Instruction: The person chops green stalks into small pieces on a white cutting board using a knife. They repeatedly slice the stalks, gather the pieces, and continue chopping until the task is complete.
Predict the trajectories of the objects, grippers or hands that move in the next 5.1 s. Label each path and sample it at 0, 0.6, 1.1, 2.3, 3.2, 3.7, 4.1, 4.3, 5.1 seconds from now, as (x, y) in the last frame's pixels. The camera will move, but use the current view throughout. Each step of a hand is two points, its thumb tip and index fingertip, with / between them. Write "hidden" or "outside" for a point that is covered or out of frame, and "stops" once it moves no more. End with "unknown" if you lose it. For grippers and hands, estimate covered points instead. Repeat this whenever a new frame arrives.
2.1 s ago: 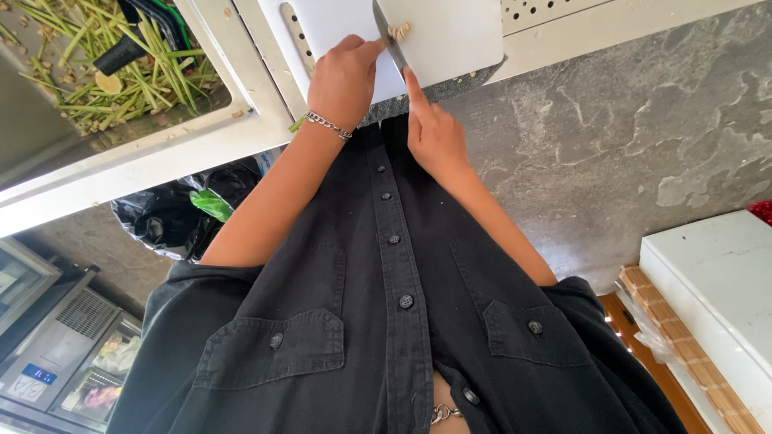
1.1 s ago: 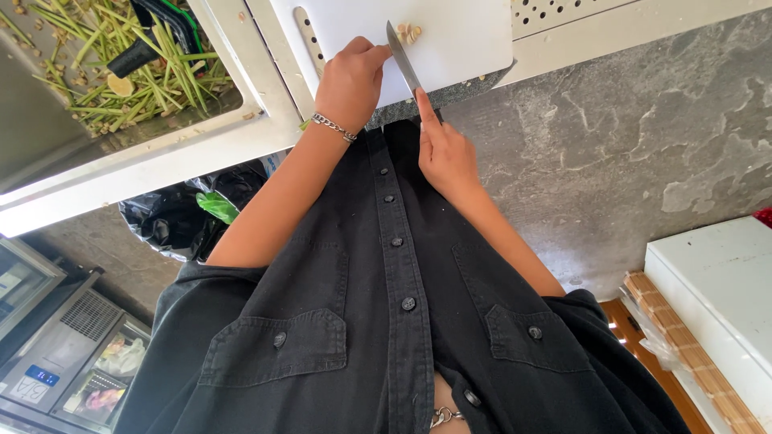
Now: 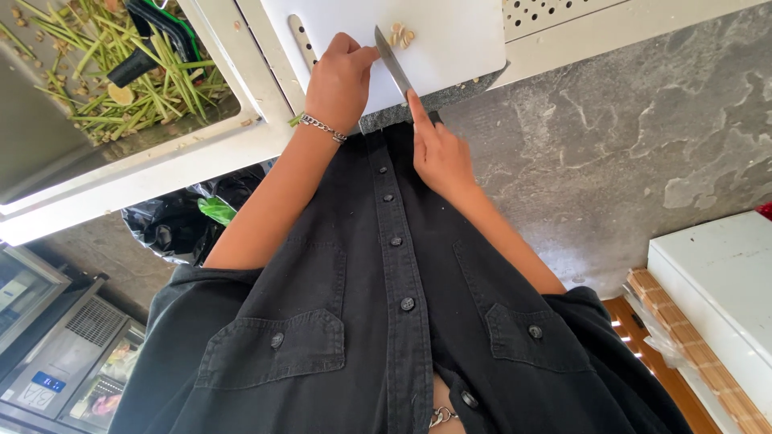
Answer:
black-handled kitchen knife: (402, 82) (401, 75) (396, 75) (403, 71) outside outside outside (595, 42) (431, 87)
green lemongrass stalk: hidden hidden hidden hidden hidden outside outside (528, 9) (331, 88)
left hand: (363, 60)/(378, 49) (369, 52)/(375, 53) (361, 55)/(372, 48) (336, 50)/(360, 16) outside unknown
right hand: (419, 132)/(411, 91) (417, 127)/(410, 86) (413, 127)/(404, 86) (419, 113)/(413, 80) (457, 33)/outside outside outside (525, 93)/(565, 51) (446, 140)/(441, 95)

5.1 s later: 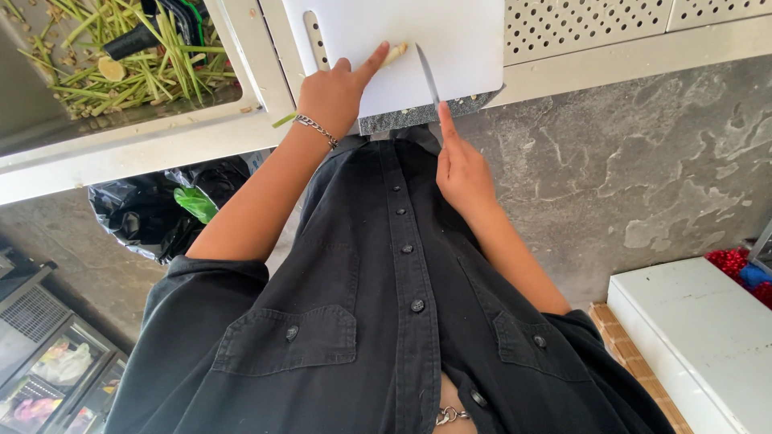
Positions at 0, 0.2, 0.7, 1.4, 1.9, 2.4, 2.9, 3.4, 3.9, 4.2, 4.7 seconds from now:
black-handled kitchen knife: (435, 96) (426, 99) (419, 89) (418, 81) (395, 81) (416, 92) (414, 73) (420, 91) (414, 59) (418, 91) (411, 64)
green lemongrass stalk: (339, 87) (338, 85) (336, 78) (285, 81) (266, 65) (339, 78) stops
left hand: (342, 95)/(386, 43) (340, 93)/(386, 44) (351, 77)/(382, 50) (314, 66)/(327, 38) (287, 51)/(295, 26) (362, 72)/(393, 49) (359, 74)/(397, 49) (362, 69)/(397, 50) (363, 74)/(398, 50) stops
right hand: (443, 149)/(445, 105) (437, 149)/(429, 104) (428, 140)/(422, 95) (417, 126)/(422, 87) (381, 122)/(397, 87) (425, 143)/(424, 108) (427, 129)/(421, 87) (433, 143)/(429, 105) (423, 114)/(422, 71) (430, 145)/(427, 107) (421, 120)/(419, 79)

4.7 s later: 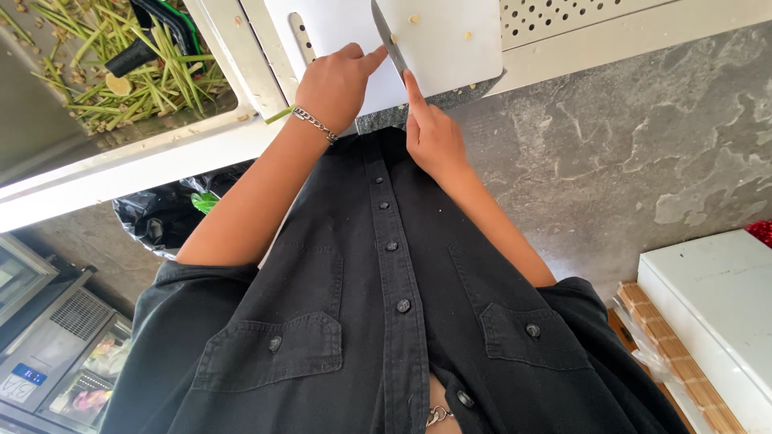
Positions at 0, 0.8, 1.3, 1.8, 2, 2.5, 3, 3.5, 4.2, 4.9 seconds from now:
black-handled kitchen knife: (398, 58) (404, 83) (408, 92) (395, 57) (402, 85) (391, 55) (395, 59) (391, 58) (393, 73) (389, 82)
left hand: (349, 76)/(383, 48) (360, 71)/(385, 58) (348, 77)/(381, 53) (349, 79)/(380, 55) (353, 70)/(377, 59) (350, 78)/(379, 54) (351, 74)/(379, 57) (359, 69)/(375, 62) (360, 66)/(369, 60) (361, 65)/(361, 64)
right hand: (413, 116)/(407, 73) (418, 134)/(414, 96) (428, 146)/(418, 105) (411, 115)/(405, 71) (420, 142)/(413, 101) (406, 110)/(402, 67) (410, 115)/(404, 75) (407, 117)/(400, 75) (409, 125)/(403, 85) (408, 137)/(401, 96)

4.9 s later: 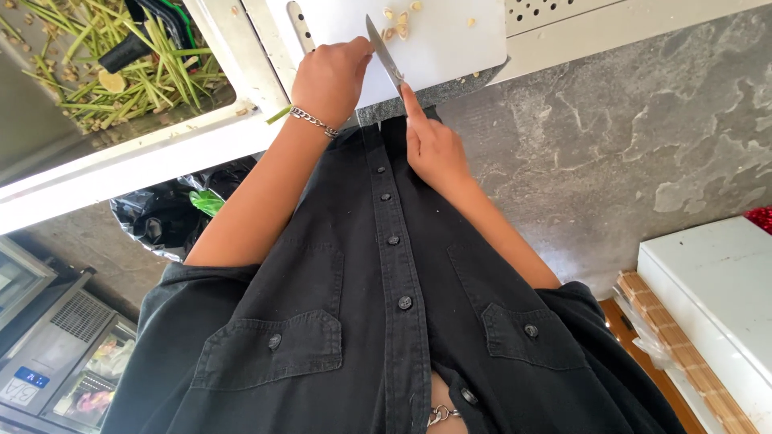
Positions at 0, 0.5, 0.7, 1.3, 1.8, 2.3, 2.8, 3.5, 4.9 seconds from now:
black-handled kitchen knife: (393, 72) (392, 73) (387, 65) (378, 39) (387, 66) (393, 74) (378, 50) (385, 81) (370, 55)
green lemongrass stalk: (322, 82) (322, 84) (321, 83) (322, 86) (325, 85) (323, 81) (324, 82) (319, 81) (296, 80)
left hand: (365, 56)/(364, 55) (364, 57)/(364, 59) (362, 54)/(360, 58) (350, 68)/(367, 46) (358, 59)/(367, 51) (357, 55)/(363, 44) (357, 65)/(365, 50) (353, 58)/(358, 49) (318, 73)/(319, 68)
right hand: (412, 129)/(405, 87) (412, 131)/(404, 88) (407, 123)/(398, 80) (396, 97)/(391, 52) (407, 119)/(398, 80) (410, 127)/(405, 89) (397, 105)/(390, 64) (402, 134)/(397, 97) (385, 107)/(379, 71)

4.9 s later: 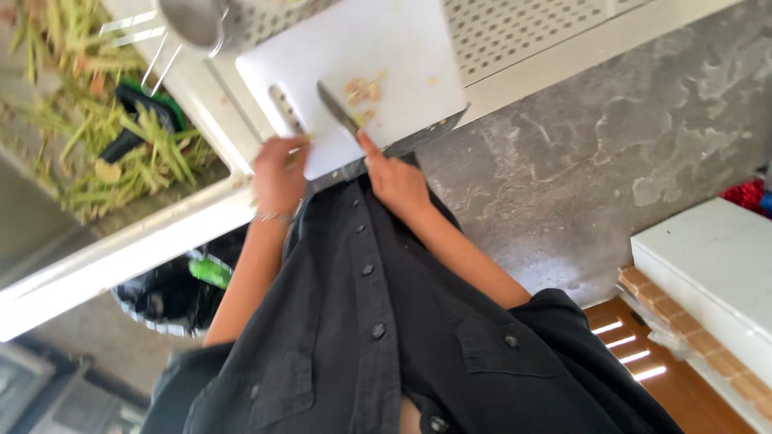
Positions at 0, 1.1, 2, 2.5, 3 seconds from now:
black-handled kitchen knife: (350, 123) (425, 108) (368, 121) (364, 131) (335, 124)
small pile of lemongrass slices: (364, 93) (377, 92) (360, 103) (356, 106) (326, 95)
left hand: (306, 145)/(306, 140) (378, 104)/(354, 68) (336, 117)/(336, 74) (320, 119)/(326, 78) (267, 132)/(281, 65)
right hand: (369, 164)/(359, 135) (429, 146)/(438, 109) (371, 160)/(378, 123) (369, 160)/(372, 127) (353, 173)/(350, 128)

